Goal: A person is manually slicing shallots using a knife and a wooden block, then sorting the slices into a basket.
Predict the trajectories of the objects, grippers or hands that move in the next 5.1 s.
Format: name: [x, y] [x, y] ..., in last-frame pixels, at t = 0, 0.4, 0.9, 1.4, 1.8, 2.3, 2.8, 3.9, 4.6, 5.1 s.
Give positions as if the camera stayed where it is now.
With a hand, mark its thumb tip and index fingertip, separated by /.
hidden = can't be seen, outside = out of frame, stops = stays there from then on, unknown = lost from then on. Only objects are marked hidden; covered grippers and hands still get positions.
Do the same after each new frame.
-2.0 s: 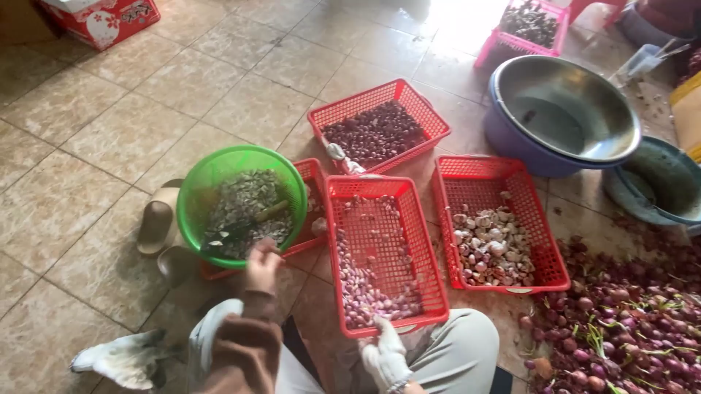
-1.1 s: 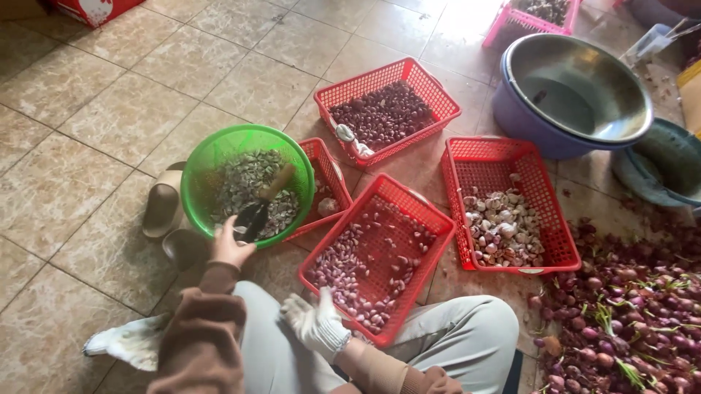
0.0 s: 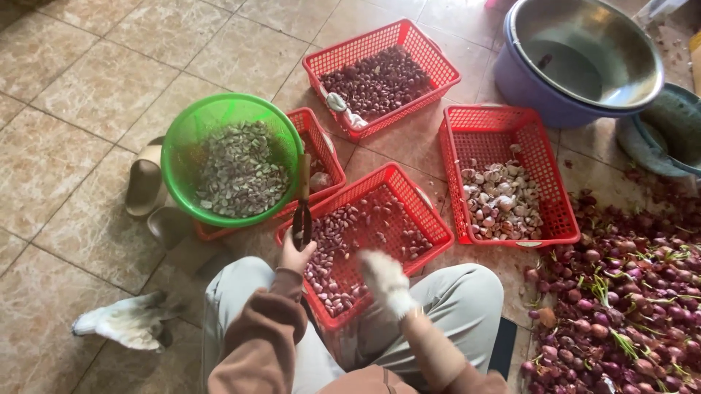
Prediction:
wooden-handled slicing knife: [303, 204] [305, 203] [378, 239] [378, 237] [375, 236] [378, 238] [378, 237] [386, 236] [381, 231] [360, 222]
left hand: [321, 241]/[300, 224] [328, 243]/[304, 224] [356, 278]/[350, 241] [352, 282]/[352, 243] [350, 281]/[347, 243] [354, 282]/[353, 242] [351, 281]/[352, 241] [358, 280]/[358, 240] [359, 275]/[351, 238] [343, 271]/[335, 235]
right hand: [361, 266]/[359, 266] [369, 245]/[375, 246] [371, 256]/[357, 253] [370, 247]/[361, 239] [365, 246]/[363, 271] [358, 244]/[367, 258] [365, 250]/[357, 268] [382, 235]/[375, 237] [369, 241]/[369, 261] [370, 255]/[375, 254]

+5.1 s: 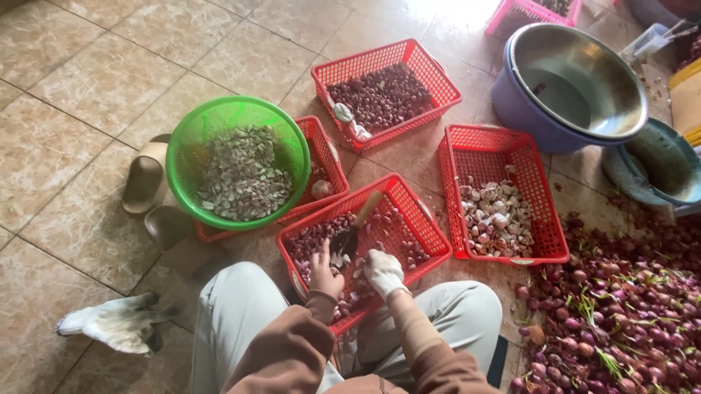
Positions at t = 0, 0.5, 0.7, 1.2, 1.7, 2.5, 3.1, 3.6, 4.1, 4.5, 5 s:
wooden-handled slicing knife: [354, 229] [378, 244] [375, 243] [374, 240] [355, 232] [372, 240] [376, 239] [360, 232] [317, 209] [365, 237] [372, 234]
left hand: [335, 277]/[329, 240] [350, 288]/[351, 247] [350, 286]/[349, 246] [347, 284]/[348, 244] [332, 278]/[331, 240] [348, 282]/[346, 244] [353, 283]/[351, 243] [333, 272]/[334, 236] [311, 262]/[293, 226] [338, 278]/[339, 241] [345, 279]/[345, 240]
right hand: [362, 263]/[367, 262] [366, 248]/[367, 257] [364, 247]/[367, 255] [359, 245]/[361, 261] [364, 254]/[369, 252] [367, 233]/[364, 243] [364, 243]/[363, 246] [359, 259]/[360, 270] [318, 266]/[319, 269] [351, 254]/[351, 251] [359, 239]/[359, 246]

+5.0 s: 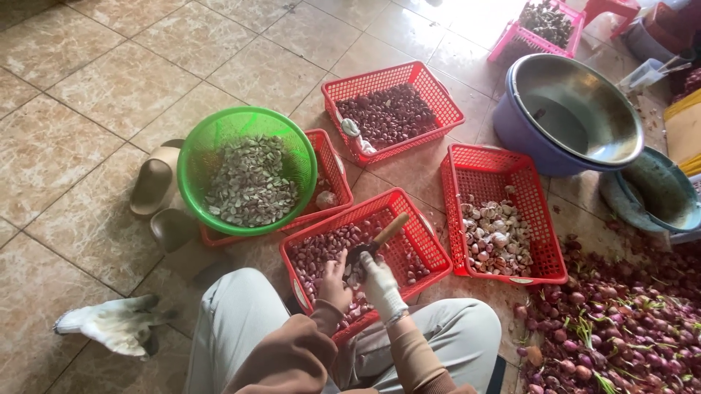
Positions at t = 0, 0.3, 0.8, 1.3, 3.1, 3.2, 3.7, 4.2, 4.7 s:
right hand: [360, 251]/[359, 258] [361, 254]/[367, 261] [364, 255]/[367, 259] [361, 253]/[359, 263] [365, 246]/[370, 248] [366, 248]/[369, 249] [362, 251]/[363, 260] [365, 251]/[359, 271] [364, 250]/[365, 254]

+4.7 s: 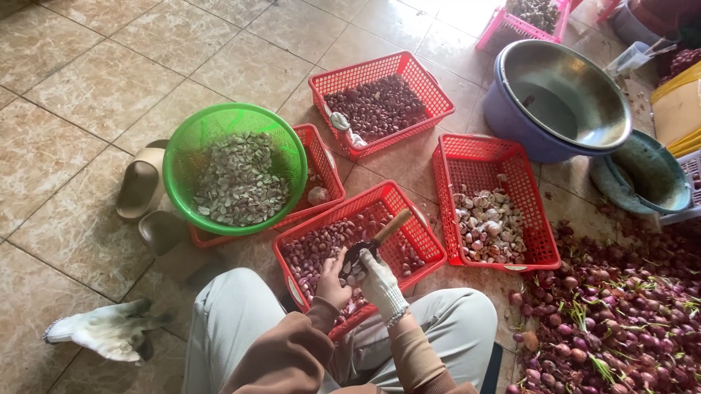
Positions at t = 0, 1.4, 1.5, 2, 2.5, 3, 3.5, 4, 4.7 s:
right hand: [360, 248]/[361, 252] [352, 262]/[351, 249] [353, 269]/[352, 250] [359, 249]/[360, 254] [360, 247]/[362, 253] [364, 251]/[362, 258] [357, 247]/[359, 253] [355, 253]/[352, 273] [363, 250]/[360, 250]

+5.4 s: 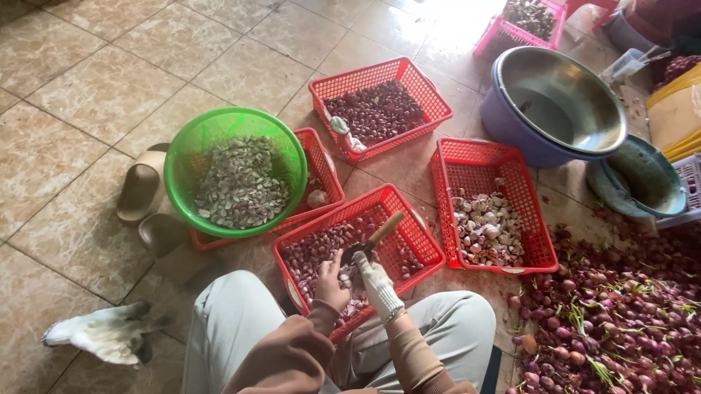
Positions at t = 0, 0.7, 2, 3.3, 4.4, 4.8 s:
wooden-handled slicing knife: [369, 244] [372, 248] [368, 246] [379, 250] [379, 252] [321, 217]
left hand: [346, 289]/[343, 249] [343, 291]/[345, 251] [344, 291]/[342, 252] [348, 289]/[352, 252] [344, 290]/[351, 252] [308, 268]/[296, 233]
right hand: [357, 253]/[356, 267] [357, 256]/[357, 271] [370, 258]/[359, 254] [360, 256]/[366, 267] [361, 257]/[366, 269] [334, 267]/[332, 242]

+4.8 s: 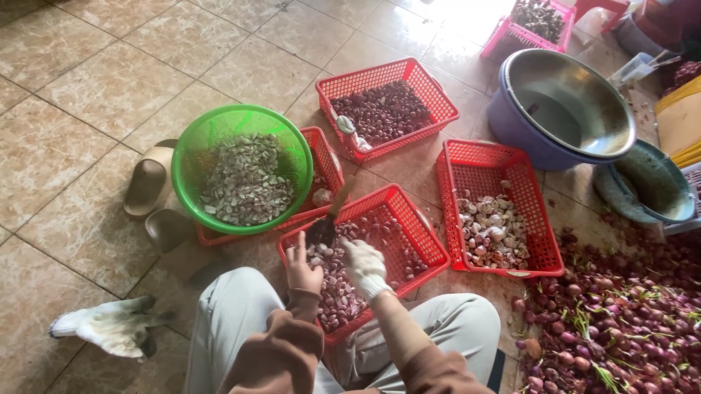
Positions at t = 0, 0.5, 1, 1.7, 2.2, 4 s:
wooden-handled slicing knife: [330, 217] [337, 222] [373, 236] [374, 238] [378, 240] [369, 237]
left hand: [316, 267]/[305, 233] [325, 273]/[312, 237] [345, 274]/[343, 240] [348, 282]/[348, 244] [348, 285]/[350, 245] [341, 278]/[341, 240]
right hand: [342, 267]/[341, 242] [339, 241]/[340, 235] [358, 253]/[374, 243] [363, 243]/[361, 256] [369, 246]/[368, 249] [371, 246]/[359, 245]

